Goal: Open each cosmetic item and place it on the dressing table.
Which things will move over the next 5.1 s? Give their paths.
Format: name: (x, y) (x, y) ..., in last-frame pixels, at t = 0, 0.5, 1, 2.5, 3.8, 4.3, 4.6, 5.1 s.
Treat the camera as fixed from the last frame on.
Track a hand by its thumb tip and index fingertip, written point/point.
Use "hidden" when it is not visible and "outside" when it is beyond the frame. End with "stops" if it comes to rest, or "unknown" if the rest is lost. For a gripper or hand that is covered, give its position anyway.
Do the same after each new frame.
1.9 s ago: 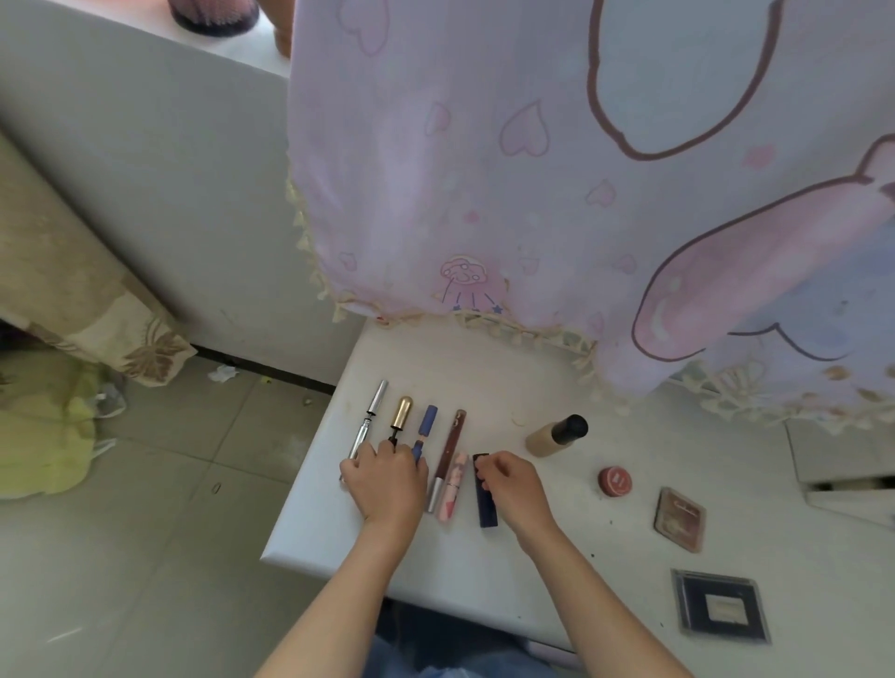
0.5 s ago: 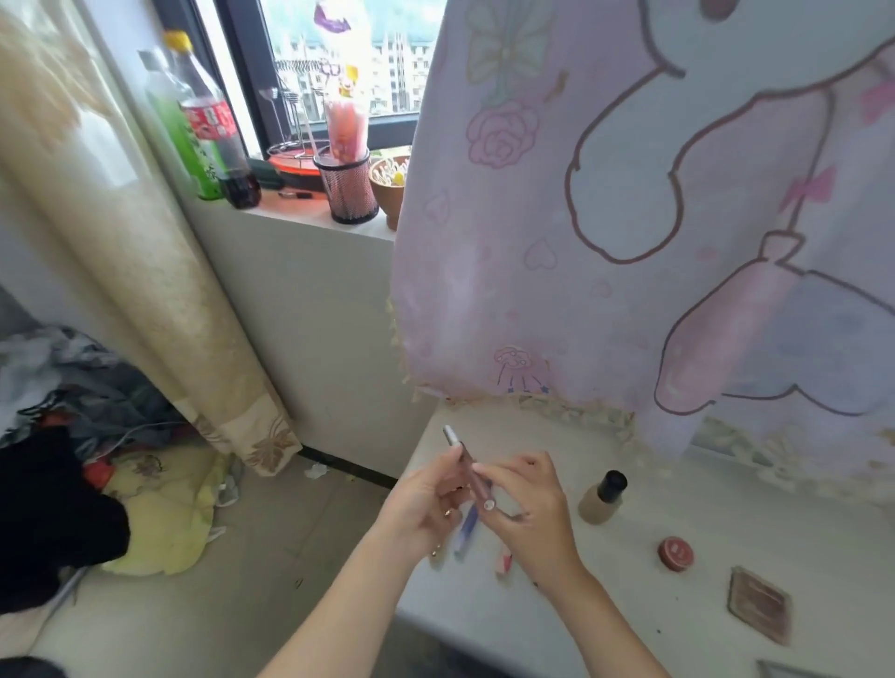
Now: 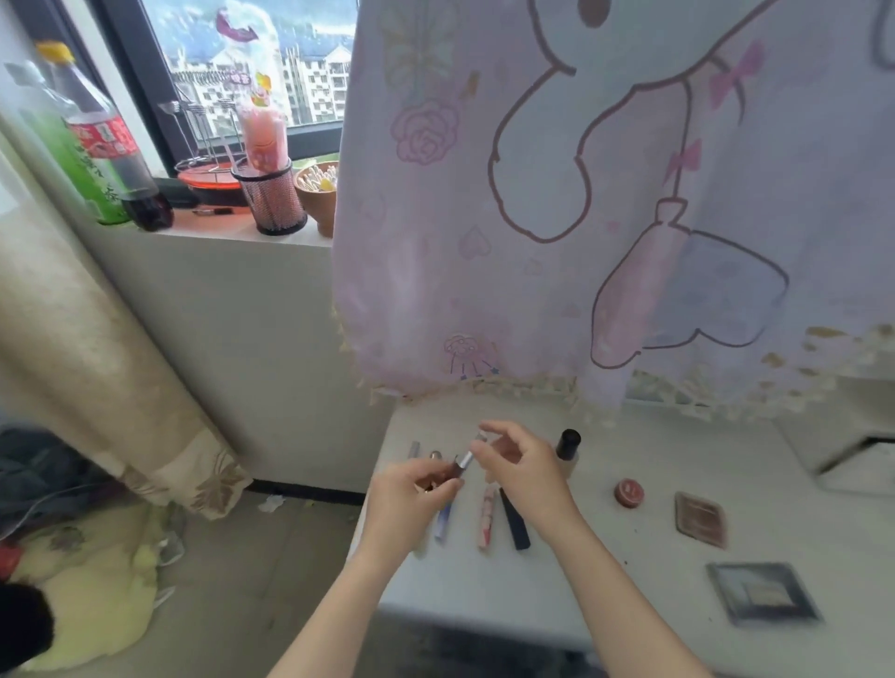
brown lip pencil with silver cap: (459, 466) (551, 522) (737, 671) outside (475, 476) (471, 484) (466, 495) (466, 495)
slim pink lipstick: (485, 524) (485, 524) (485, 524) (485, 524) (485, 524) (485, 524) (488, 514) (482, 470)
pink lipstick cap: (491, 491) (491, 491) (491, 491) (491, 491) (491, 491) (491, 491) (488, 494) (474, 435)
left hand: (456, 480)/(464, 473) (548, 523)/(553, 506) (714, 661)/(703, 630) outside (470, 482)/(462, 490) (461, 476)/(445, 490) (427, 483)/(421, 507) (482, 452)/(488, 457)
right hand: (467, 438)/(469, 426) (571, 508)/(571, 510) (757, 641)/(781, 660) outside/(730, 666) (517, 529)/(506, 530) (485, 513)/(490, 542) (483, 519)/(486, 530) (474, 473)/(470, 474)

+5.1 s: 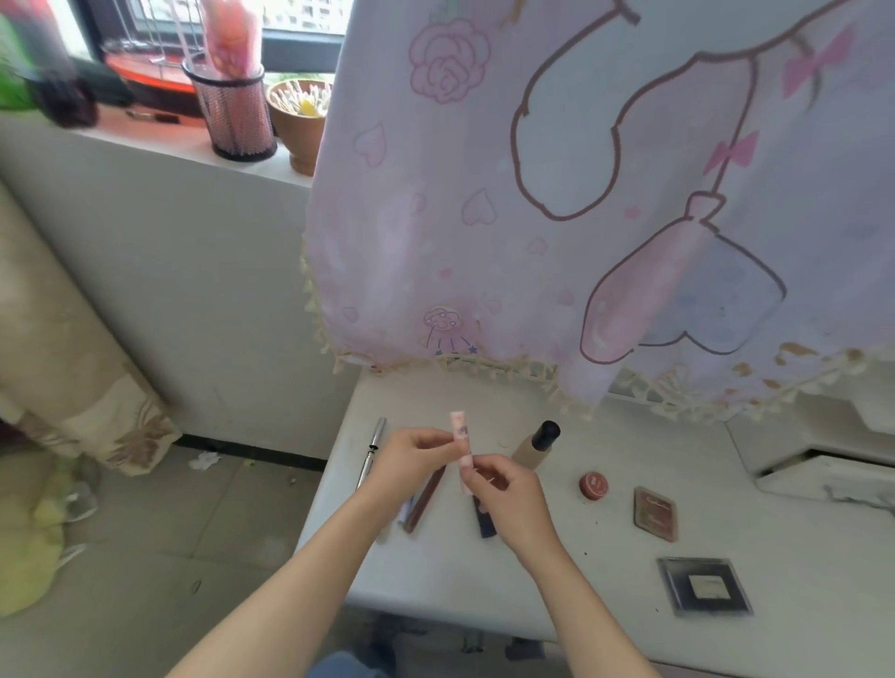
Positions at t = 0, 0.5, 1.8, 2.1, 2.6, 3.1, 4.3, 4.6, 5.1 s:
slim pink lipstick: (466, 461) (535, 471) (642, 459) (585, 453) (500, 466) (459, 492) (442, 508) stops
pink lipstick cap: (459, 422) (515, 436) (545, 497) (541, 445) (462, 424) (388, 480) (459, 467) stops
navy lipstick: (485, 523) (485, 523) (485, 523) (485, 523) (485, 523) (485, 523) (485, 523) (485, 523) (484, 505)
left hand: (467, 442)/(473, 448) (535, 453)/(537, 462) (570, 504)/(575, 503) (583, 453)/(565, 444) (484, 437)/(479, 428) (390, 472)/(384, 509) (407, 480)/(406, 463) (378, 482)/(371, 469) (358, 499)/(353, 483)
right hand: (457, 465)/(454, 466) (537, 484)/(541, 491) (658, 460)/(669, 465) (596, 464)/(605, 463) (496, 467)/(494, 487) (450, 503)/(461, 518) (466, 459)/(469, 452) (468, 450)/(469, 446) (468, 498)/(484, 478)

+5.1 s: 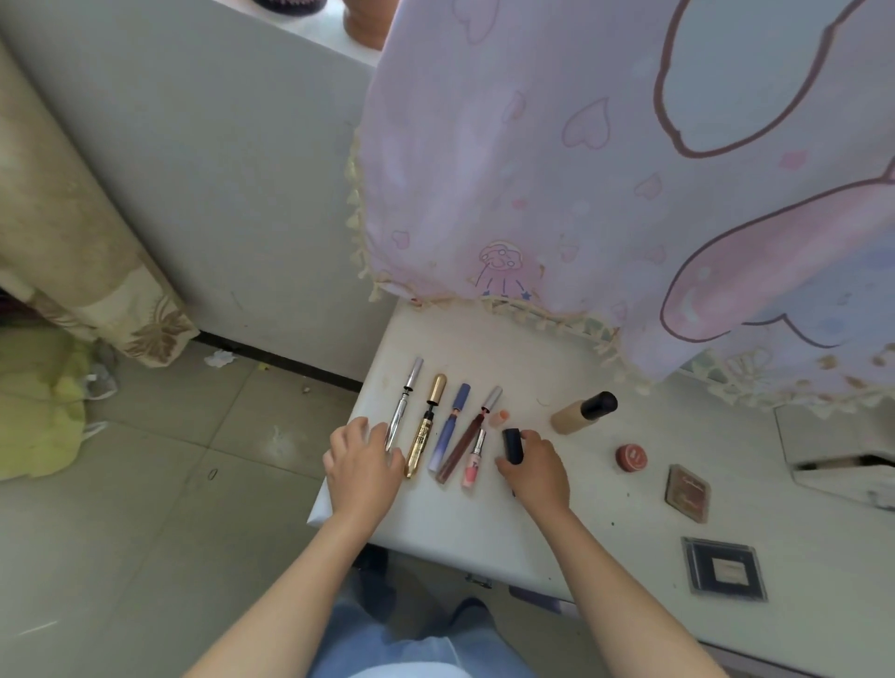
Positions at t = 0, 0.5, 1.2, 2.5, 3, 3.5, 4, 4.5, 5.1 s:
navy lipstick: (516, 464) (526, 477) (553, 509) (501, 487) (503, 477) stops
navy lipstick cap: (512, 440) (526, 431) (481, 408) (484, 441) (546, 435) (522, 417) (527, 428) stops
beige foundation bottle: (571, 418) (571, 418) (571, 418) (571, 418) (571, 418) (571, 418) (571, 418) (577, 422) (695, 460)
black foundation cap: (598, 405) (598, 405) (598, 405) (598, 405) (598, 405) (598, 405) (598, 405) (612, 410) (774, 443)
left hand: (389, 444)/(384, 425) (460, 416)/(457, 397) (474, 386)/(475, 375) (486, 421)/(477, 393) (472, 399)/(473, 388) (406, 398)/(421, 400) (430, 402)/(435, 397) (535, 420)/(531, 398) (732, 482)/(735, 483)
right hand: (501, 456)/(518, 437) (513, 459)/(519, 428) (545, 505)/(546, 473) (493, 453)/(495, 438) (535, 445)/(547, 442) (521, 428)/(526, 422) (568, 456)/(578, 451) (598, 409)/(605, 406) (732, 438)/(746, 435)

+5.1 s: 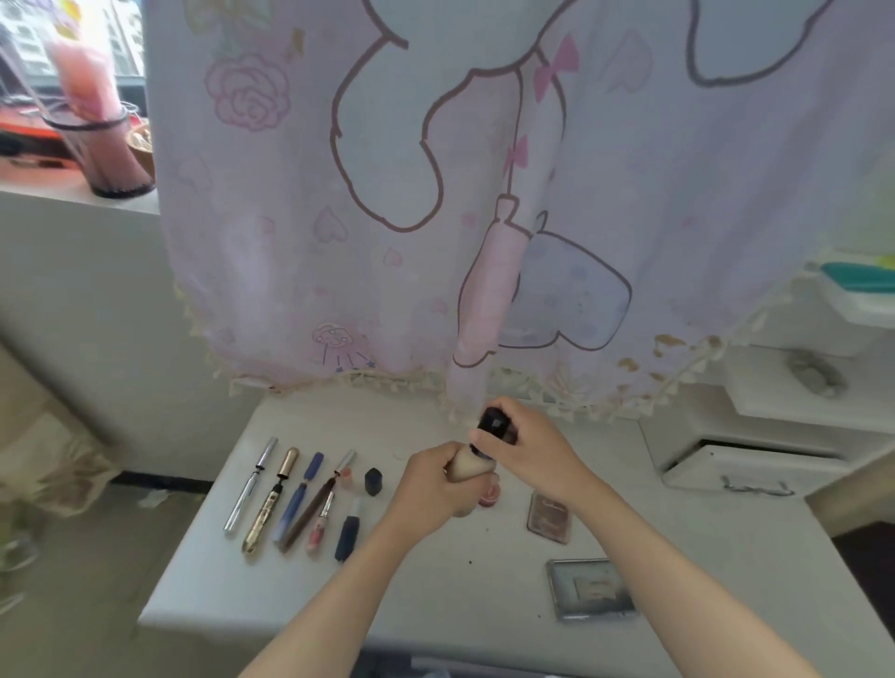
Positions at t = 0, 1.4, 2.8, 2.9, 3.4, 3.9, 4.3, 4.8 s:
beige foundation bottle: (468, 464) (446, 474) (414, 501) stops
black foundation cap: (491, 426) (475, 437) (443, 483) stops
small round blush pot: (488, 495) (488, 495) (488, 495) (488, 495) (483, 493) (558, 483) (700, 587) (802, 614)
round coral pot lid: (491, 489) (491, 489) (491, 489) (491, 489) (484, 489) (565, 482) (689, 572) (763, 583)
left hand: (492, 474)/(482, 472) (472, 478)/(455, 480) (424, 524)/(428, 506) (425, 524)/(431, 505) (421, 492)/(413, 453) (545, 480)/(563, 481) (740, 611)/(706, 579) (813, 617)/(772, 587)
right hand: (465, 431)/(478, 427) (461, 421)/(486, 430) (448, 487)/(441, 470) (444, 489)/(436, 472) (484, 496)/(484, 483) (550, 510)/(550, 466) (678, 601)/(663, 550) (748, 611)/(723, 527)

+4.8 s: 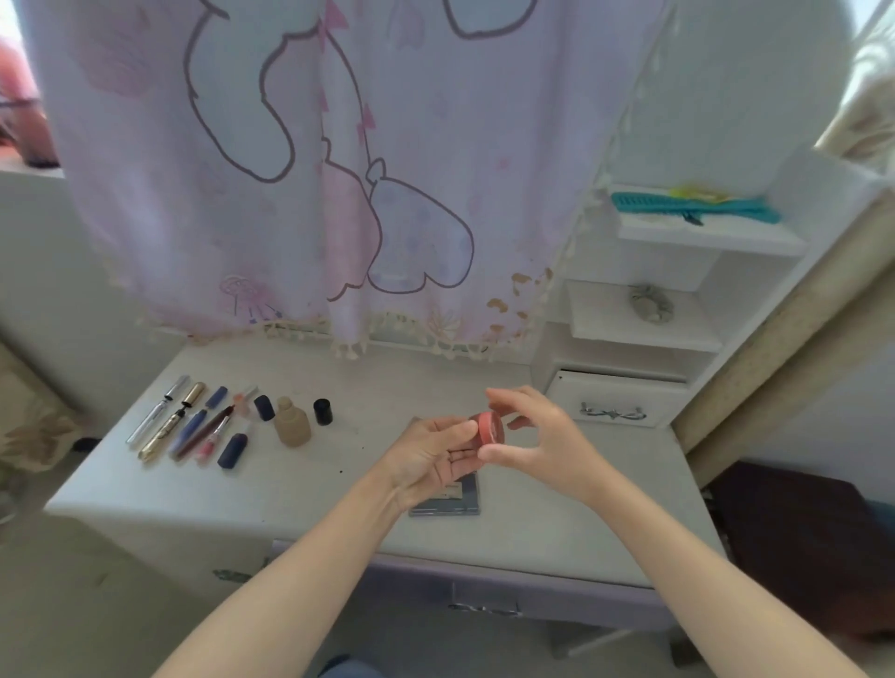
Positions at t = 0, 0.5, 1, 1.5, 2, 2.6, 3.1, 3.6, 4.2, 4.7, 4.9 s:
small round blush pot: (480, 431) (435, 446) (344, 446) (325, 452) (331, 459) stops
round coral pot lid: (491, 429) (450, 443) (379, 430) (369, 409) (354, 428) stops
small clear eyeshadow palette: (419, 431) (419, 431) (419, 431) (419, 431) (419, 431) (416, 422) (455, 395) (481, 395) (485, 397) (480, 403) (474, 410)
left hand: (486, 432)/(496, 431) (441, 445)/(451, 436) (350, 459)/(350, 435) (334, 460)/(324, 466) (334, 461)/(338, 443) (350, 441)/(351, 426) (447, 423)/(438, 374) (468, 425)/(463, 373) (471, 428)/(463, 374) (460, 428)/(459, 381) (452, 435)/(457, 399)
right hand: (475, 450)/(476, 394) (454, 459)/(438, 427) (387, 444)/(366, 420) (365, 424)/(368, 402) (354, 433)/(356, 418) (409, 445)/(416, 409) (453, 418)/(442, 379) (481, 419)/(465, 382) (484, 419)/(466, 383) (484, 398)/(472, 381) (478, 393)/(473, 385)

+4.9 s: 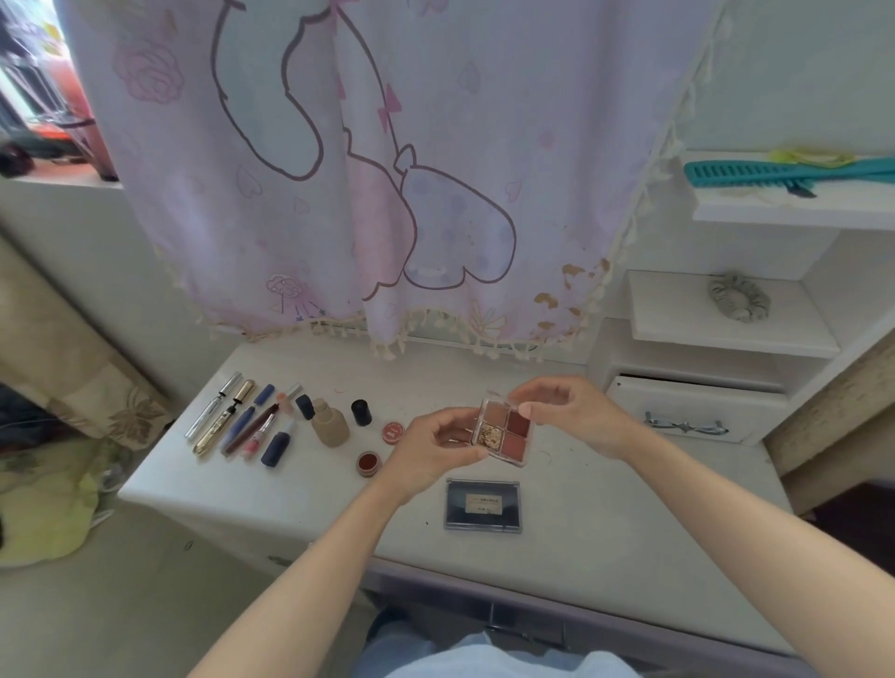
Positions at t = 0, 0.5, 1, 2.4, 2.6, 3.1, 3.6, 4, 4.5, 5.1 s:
small clear eyeshadow palette: (503, 432) (456, 438) (436, 429) (440, 420) stops
black rectangular powder compact: (482, 506) (482, 506) (482, 506) (480, 505) (488, 486) (536, 432) (552, 431) (552, 436) (562, 434) (543, 475)
left hand: (484, 454)/(489, 414) (436, 464)/(436, 436) (431, 459)/(435, 447) (421, 484)/(415, 469) (445, 479)/(431, 454) (519, 459)/(512, 396) (533, 458)/(529, 401) (529, 457)/(527, 399) (534, 441)/(535, 396) (543, 440)/(539, 396)
right hand: (512, 408)/(506, 400) (480, 391)/(472, 405) (463, 392)/(454, 411) (483, 528)/(476, 471) (487, 512)/(489, 458) (540, 463)/(531, 418) (551, 459)/(535, 412) (555, 456)/(539, 412) (593, 430)/(571, 407) (549, 425)/(534, 420)

